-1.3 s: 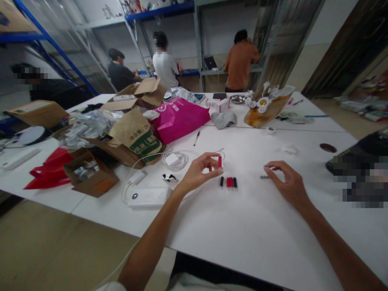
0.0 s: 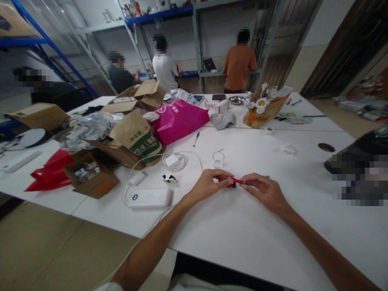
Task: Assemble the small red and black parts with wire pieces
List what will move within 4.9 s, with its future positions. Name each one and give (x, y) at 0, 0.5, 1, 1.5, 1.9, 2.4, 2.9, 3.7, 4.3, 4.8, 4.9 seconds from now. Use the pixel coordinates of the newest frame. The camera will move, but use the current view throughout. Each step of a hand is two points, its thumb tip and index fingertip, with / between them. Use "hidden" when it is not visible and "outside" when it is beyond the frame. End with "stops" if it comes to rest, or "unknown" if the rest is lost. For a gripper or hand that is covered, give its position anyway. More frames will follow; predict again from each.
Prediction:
small red plug: (237, 180) (238, 181) (238, 181) (239, 179) (239, 180) (238, 179) (238, 180) (239, 183) (225, 157) hidden hidden
left hand: (233, 182)/(235, 179) (234, 184)/(236, 182) (233, 183)/(236, 180) (235, 182)/(236, 178) (234, 182)/(236, 179) (234, 181)/(235, 178) (234, 181)/(235, 179) (234, 184)/(237, 182) (221, 179)/(217, 178) (222, 187)/(217, 187) (223, 188)/(217, 187)
right hand: (243, 187)/(241, 183) (243, 186)/(243, 182) (244, 185)/(243, 183) (244, 185)/(243, 180) (246, 183)/(245, 188) (245, 184)/(245, 185) (246, 184)/(245, 187) (246, 183)/(247, 192) (231, 157)/(232, 157) (236, 156)/(239, 156) (248, 157)/(250, 157)

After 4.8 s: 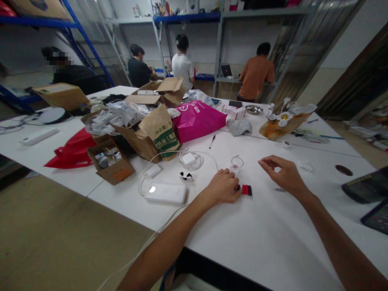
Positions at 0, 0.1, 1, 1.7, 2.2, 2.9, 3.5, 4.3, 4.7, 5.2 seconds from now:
small black plug: (238, 188) (239, 186) (247, 168) (255, 174) (257, 180) stops
tiny metal piece: hidden hidden (276, 183) (265, 176) (260, 181) hidden hidden hidden hidden hidden
left hand: (241, 193)/(234, 191) (241, 194)/(234, 192) (248, 170)/(242, 174) (253, 176)/(248, 176) (253, 181)/(250, 179) (253, 183)/(252, 181) stops
right hand: (260, 164)/(261, 165) (271, 167)/(272, 167) (277, 183)/(277, 184) (268, 180)/(266, 177) (261, 184)/(260, 182) (259, 186)/(257, 184) (260, 185)/(258, 192) (259, 186)/(258, 183) (260, 186)/(258, 183) (259, 186)/(258, 186)

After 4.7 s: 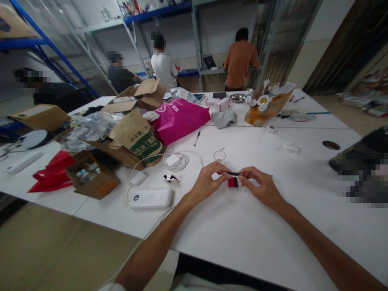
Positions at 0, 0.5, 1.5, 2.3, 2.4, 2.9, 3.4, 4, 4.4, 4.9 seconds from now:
small black plug: (234, 174) (235, 174) (234, 176) (234, 177) (234, 177) (233, 178) (216, 157) stops
left hand: (233, 176)/(232, 173) (233, 176)/(233, 174) (232, 179)/(233, 177) (233, 180)/(234, 179) (233, 180)/(234, 179) (231, 180)/(233, 178) (219, 162)/(218, 153) (217, 154)/(216, 155) (217, 156)/(218, 155) (234, 184)/(228, 183)
right hand: (240, 178)/(239, 175) (240, 178)/(240, 178) (241, 176)/(243, 185) (241, 177)/(244, 188) (241, 177)/(243, 188) (238, 179)/(242, 188) (247, 172)/(249, 180) (270, 163)/(269, 164) (262, 179)/(265, 176) (261, 171)/(264, 172)

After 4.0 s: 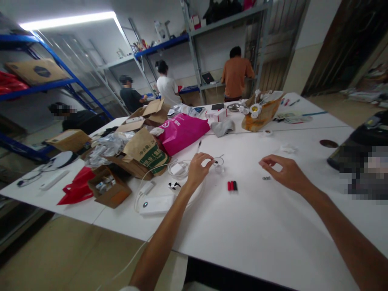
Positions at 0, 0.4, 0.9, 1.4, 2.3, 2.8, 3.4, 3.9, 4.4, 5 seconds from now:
small red plug: (229, 186) (229, 186) (229, 186) (227, 185) (228, 171) (234, 173) (234, 173) (235, 175) stops
tiny metal piece: hidden hidden hidden (249, 172) (248, 170) (247, 171) (244, 172) (239, 175) hidden hidden
left hand: (214, 160)/(214, 161) (213, 161)/(215, 161) (233, 187)/(227, 186) (229, 190)/(224, 190) (227, 175)/(226, 174) (233, 175)/(232, 176) stops
right hand: (261, 164)/(263, 166) (259, 180)/(263, 178) (256, 173)/(260, 174) (250, 171)/(252, 172) (250, 172)/(249, 169) (249, 172)/(248, 171) (247, 175)/(245, 173) (242, 179)/(239, 176) stops

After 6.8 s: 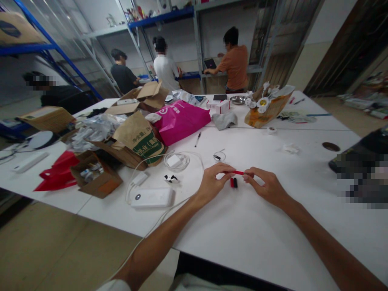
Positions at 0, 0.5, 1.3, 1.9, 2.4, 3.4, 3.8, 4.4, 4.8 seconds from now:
left hand: (236, 174)/(237, 172) (236, 173)/(237, 172) (237, 173)/(236, 172) (237, 174)/(236, 172) (237, 175)/(236, 173) (236, 177)/(236, 177) (237, 179)/(238, 177) stops
right hand: (245, 177)/(244, 178) (246, 176)/(245, 177) (247, 175)/(246, 174) (247, 175)/(247, 180) (247, 175)/(249, 182) (248, 174)/(251, 184) (247, 175)/(250, 186) (243, 178)/(247, 188) (242, 179)/(247, 189)

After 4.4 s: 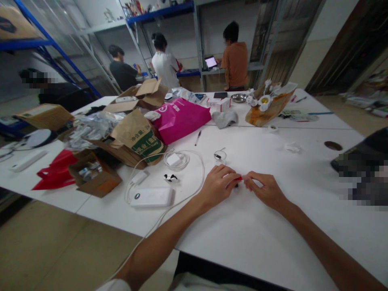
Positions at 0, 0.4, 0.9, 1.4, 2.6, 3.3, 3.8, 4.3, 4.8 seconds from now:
small red plug: (239, 179) (239, 180) (237, 171) (219, 149) (218, 156) (219, 159) stops
small black plug: (236, 185) (236, 185) (236, 185) (236, 185) (236, 185) (236, 185) (236, 185) (241, 182) (247, 183)
left hand: (240, 180)/(240, 178) (239, 181)/(241, 178) (234, 175)/(240, 169) (219, 148)/(217, 147) (218, 154)/(222, 156) (217, 154)/(217, 155) (230, 178)/(232, 179) (240, 190)/(234, 179) (231, 186)/(232, 180)
right hand: (244, 178)/(248, 188) (243, 179)/(248, 189) (243, 179)/(245, 186) (252, 172)/(256, 181) (254, 172)/(257, 180) (253, 170)/(258, 179) (270, 162)/(270, 162) (267, 180)/(268, 176) (271, 175)/(270, 173)

